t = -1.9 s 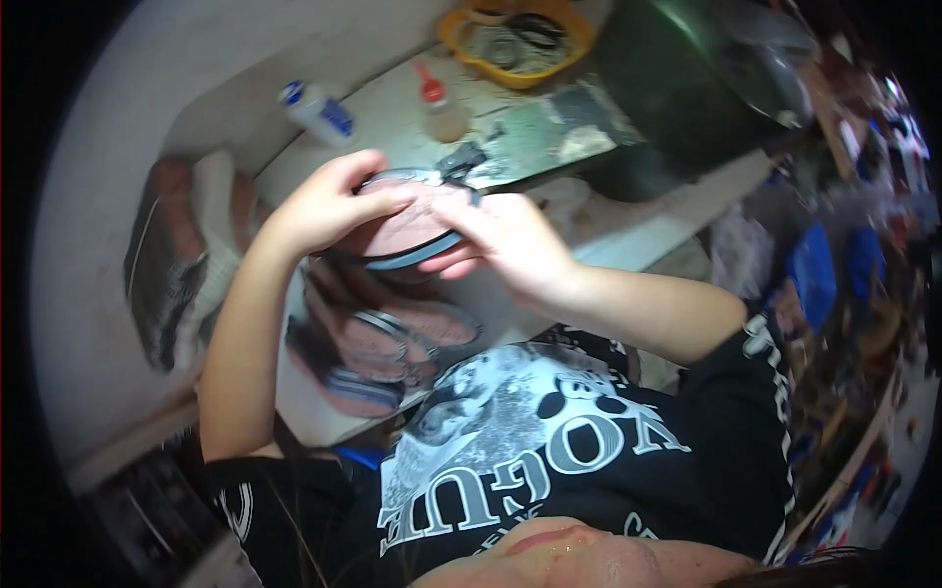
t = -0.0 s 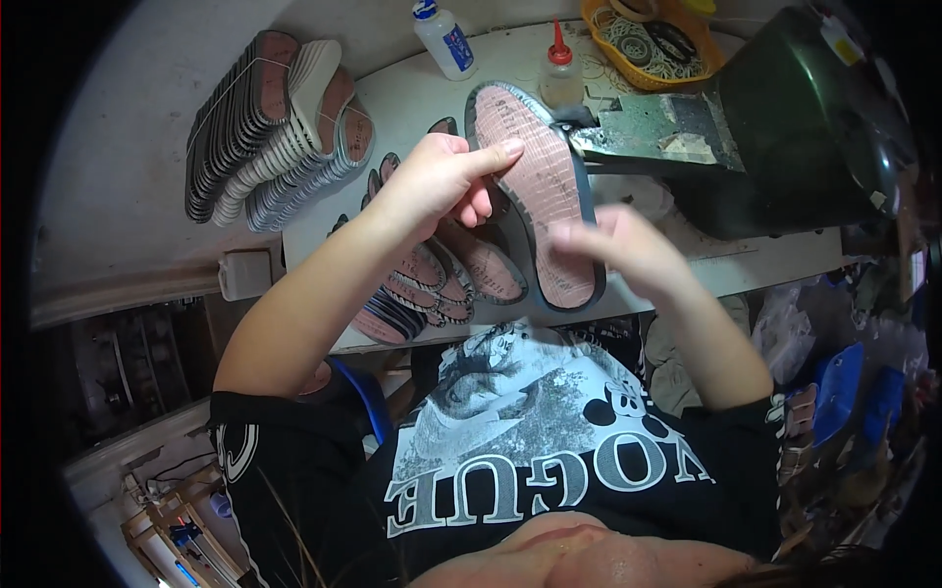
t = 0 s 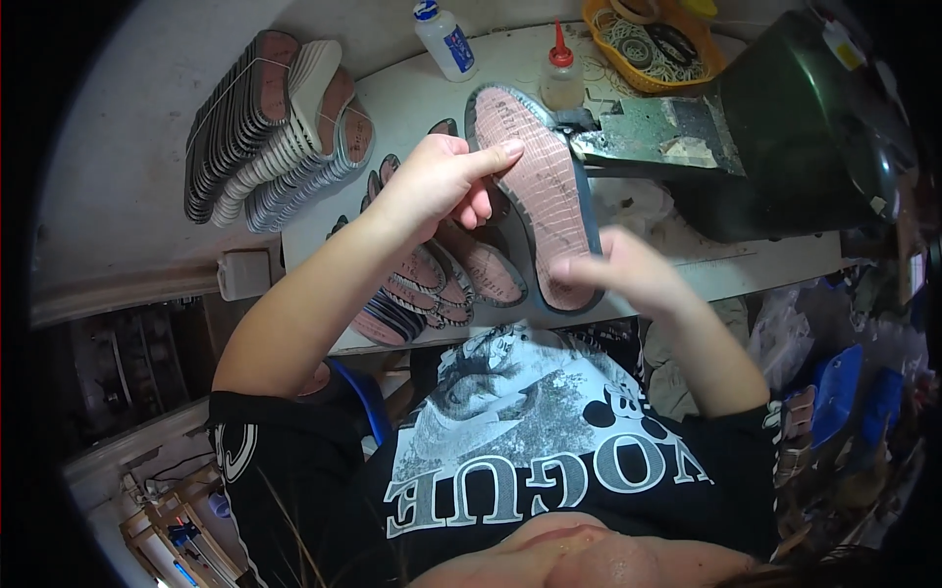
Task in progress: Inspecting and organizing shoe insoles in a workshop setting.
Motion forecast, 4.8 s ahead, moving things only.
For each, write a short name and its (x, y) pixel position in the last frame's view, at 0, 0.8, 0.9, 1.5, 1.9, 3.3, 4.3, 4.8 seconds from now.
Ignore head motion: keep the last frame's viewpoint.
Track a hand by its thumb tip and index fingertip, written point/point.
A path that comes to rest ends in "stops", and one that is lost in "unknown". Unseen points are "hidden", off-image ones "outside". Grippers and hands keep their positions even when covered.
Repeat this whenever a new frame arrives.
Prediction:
pink insole with grey trim: (542, 191) (544, 162) (552, 163) (528, 184) (473, 234) (497, 215) (524, 262) (543, 256)
left hand: (522, 148)/(496, 184) (524, 90)/(513, 55) (542, 145)/(560, 95) (541, 185)/(518, 161) (540, 184)/(503, 198) (489, 153)/(522, 162) (524, 222)/(545, 198) (533, 188)/(543, 178)
right hand: (558, 265)/(551, 272) (560, 220)/(538, 237) (567, 215)/(542, 231) (591, 201)/(549, 217) (579, 172)/(548, 199) (563, 284)/(554, 260) (563, 269)/(585, 264) (589, 266)/(604, 270)

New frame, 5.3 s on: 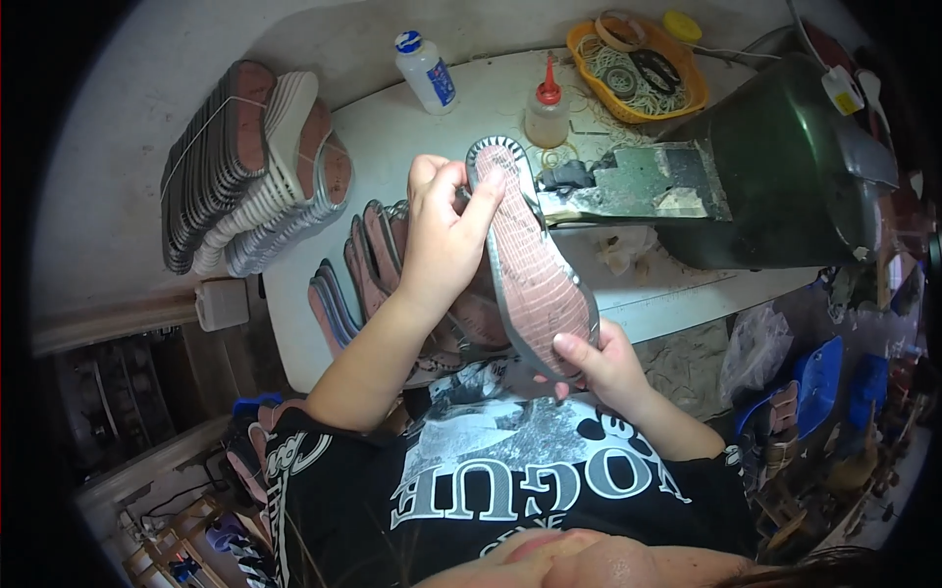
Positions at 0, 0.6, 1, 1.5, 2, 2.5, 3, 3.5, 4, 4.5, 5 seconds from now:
pink insole with grey trim: (525, 262) (462, 250) (414, 271) (418, 282) stops
pink insole with grey trim: hidden hidden (365, 328) (363, 329) (355, 330) (518, 283) (498, 256) (521, 223) (525, 214) (510, 210) (491, 208)
left hand: (502, 187)/(480, 191) (400, 169)/(421, 198) (353, 320)/(335, 329) (357, 317)/(335, 328) (344, 334)/(312, 330) (488, 284)/(496, 220) (522, 255)/(494, 202) (518, 164)/(495, 147) (527, 144)/(496, 148) (508, 129)/(479, 146) (517, 218)/(498, 180)
right hand: (555, 342)/(540, 347) (509, 317)/(500, 315) (472, 326)/(511, 326) (532, 353)/(542, 351) (543, 349)/(543, 347) (550, 294)/(498, 264) (513, 306)/(521, 316) (552, 313)/(529, 308) (562, 295)/(539, 294) (534, 283)/(505, 295) (541, 238)/(502, 242)

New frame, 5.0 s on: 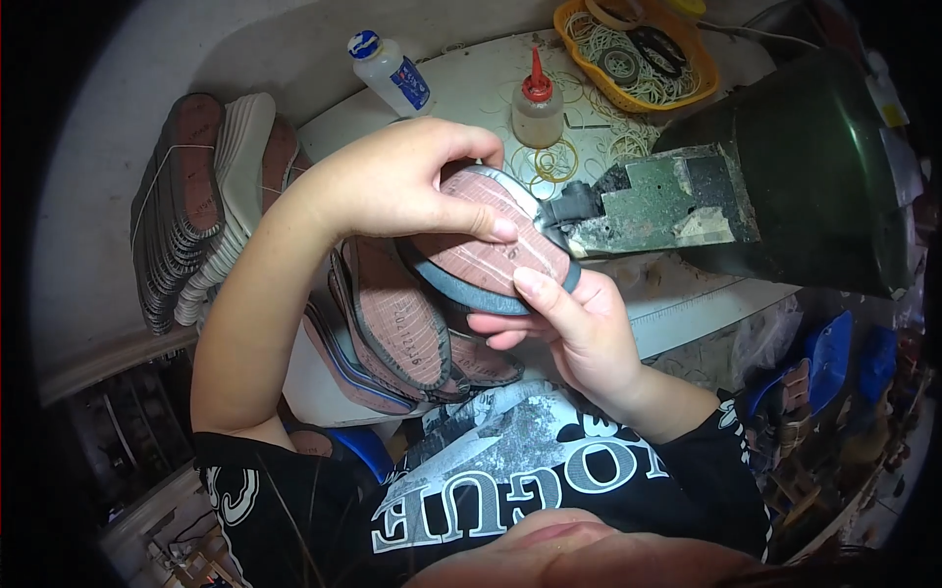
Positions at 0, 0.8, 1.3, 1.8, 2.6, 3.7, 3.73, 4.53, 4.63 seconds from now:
pink insole with grey trim: (474, 228) (512, 304) (524, 280) (517, 255) (493, 243) (545, 285) (541, 280) (348, 389) (348, 389)
pink insole with grey trim: (362, 386) (362, 386) (362, 386) (362, 386) (362, 386) (362, 386) (362, 386) (365, 329) (357, 332)
left hand: (502, 245)/(480, 193) (521, 191)/(486, 227) (508, 223)/(468, 241) (475, 166)/(442, 214) (498, 244)/(473, 207) (508, 191)/(466, 251) (507, 187)/(465, 246) (355, 305)/(334, 309) (347, 305)/(304, 306)
right hand: (530, 269)/(488, 268) (528, 268)/(515, 259) (548, 287)/(535, 284) (534, 341)/(508, 357) (541, 261)/(494, 275) (597, 331)/(573, 329) (595, 325)/(571, 323) (471, 338)/(467, 273) (491, 367)/(482, 310)

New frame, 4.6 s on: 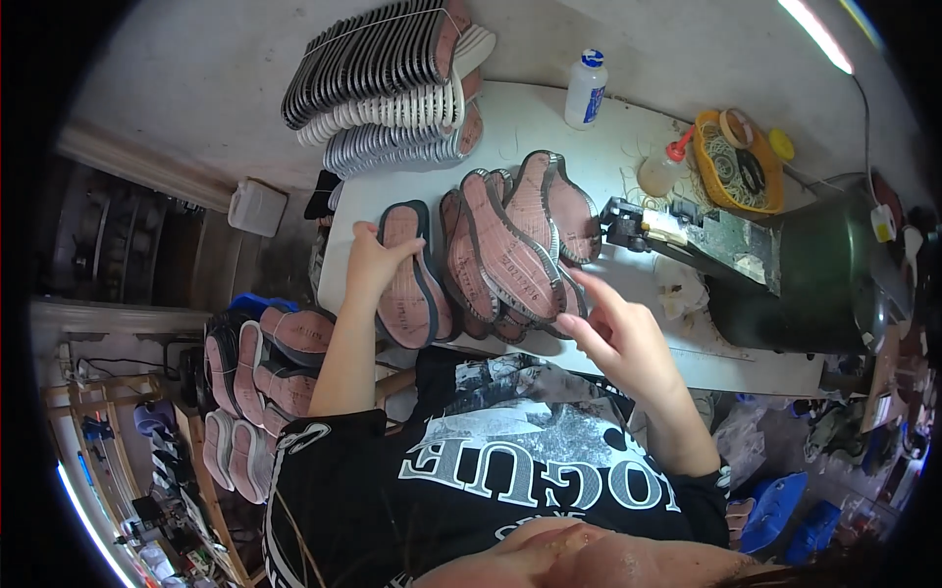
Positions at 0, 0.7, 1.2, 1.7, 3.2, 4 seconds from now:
pink insole with grey trim: (408, 276) (599, 286) (603, 238) (614, 271) (628, 229) (607, 216)
left hand: (417, 246)/(371, 228) (646, 283)/(642, 237) (637, 197)/(620, 156) (657, 277)/(655, 191) (651, 170)/(613, 144) (637, 211)/(620, 184)
right hand: (568, 328)/(576, 282) (613, 324)/(576, 313) (601, 347)/(575, 318) (618, 320)/(587, 317) (632, 299)/(605, 303) (645, 246)/(610, 240)

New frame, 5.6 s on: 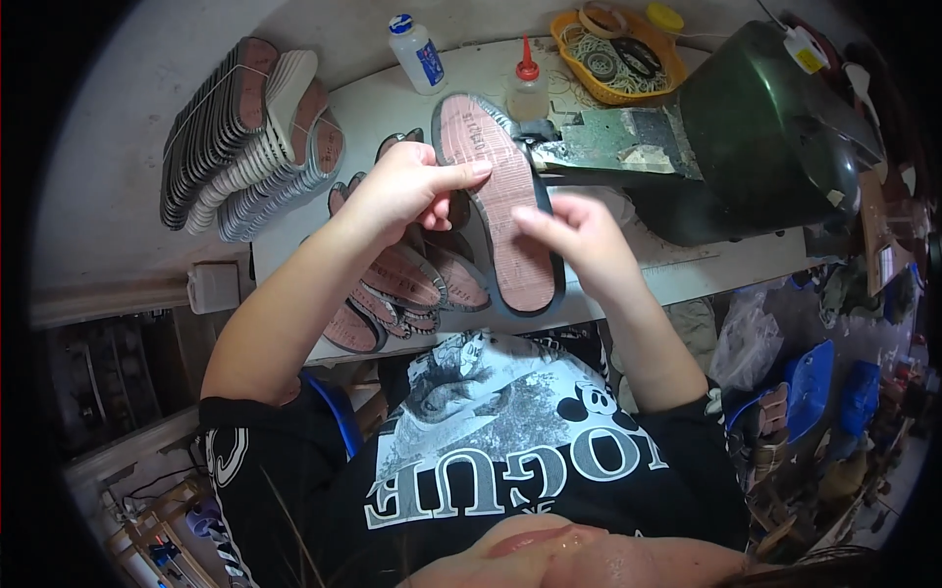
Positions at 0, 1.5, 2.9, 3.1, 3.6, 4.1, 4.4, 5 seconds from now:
pink insole with grey trim: (503, 203) (443, 218) (375, 241) (351, 260) (341, 245) stops
pink insole with grey trim: (346, 326) (346, 326) (346, 326) (346, 326) (325, 317) (370, 281) (444, 284) (460, 207)
left hand: (493, 167)/(465, 188) (506, 177)/(461, 194) (355, 166)/(397, 192) (314, 202)/(353, 196) (317, 291)/(294, 279) (348, 299)/(307, 225) (437, 252)/(459, 221) (489, 164)/(468, 142)
right hand: (521, 221)/(513, 225) (526, 177)/(496, 198) (415, 374)/(421, 323) (407, 340)/(411, 305) (411, 317)/(398, 269) (417, 327)/(396, 291) (493, 310)/(462, 306) (495, 293)/(472, 274)

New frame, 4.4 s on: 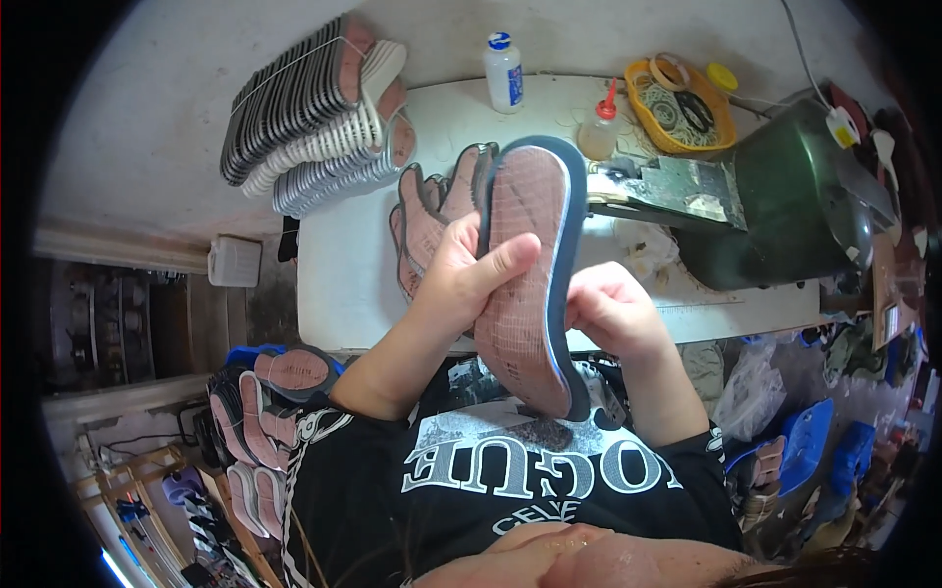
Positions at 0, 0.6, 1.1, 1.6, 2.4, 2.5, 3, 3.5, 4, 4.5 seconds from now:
pink insole with grey trim: (530, 276) (553, 212) (583, 203) (577, 189) (550, 177) (542, 181) (524, 227) (584, 236) (584, 208) (584, 167)
left hand: (530, 246)/(543, 225) (575, 180)/(552, 158) (582, 148)/(559, 142) (574, 133)/(539, 142) (567, 180)/(546, 164) (560, 180)/(535, 165) (560, 184)/(519, 191) (573, 204)/(535, 220) (564, 160)/(528, 180) (566, 137)/(559, 84)
right hand: (566, 306)/(533, 301) (564, 294)/(540, 276) (594, 253)/(575, 240) (586, 250)/(561, 263) (594, 212)/(559, 214) (597, 207)/(562, 211) (594, 189)/(569, 196) (594, 210)/(577, 214) (576, 291)/(561, 304) (586, 226)/(555, 239)

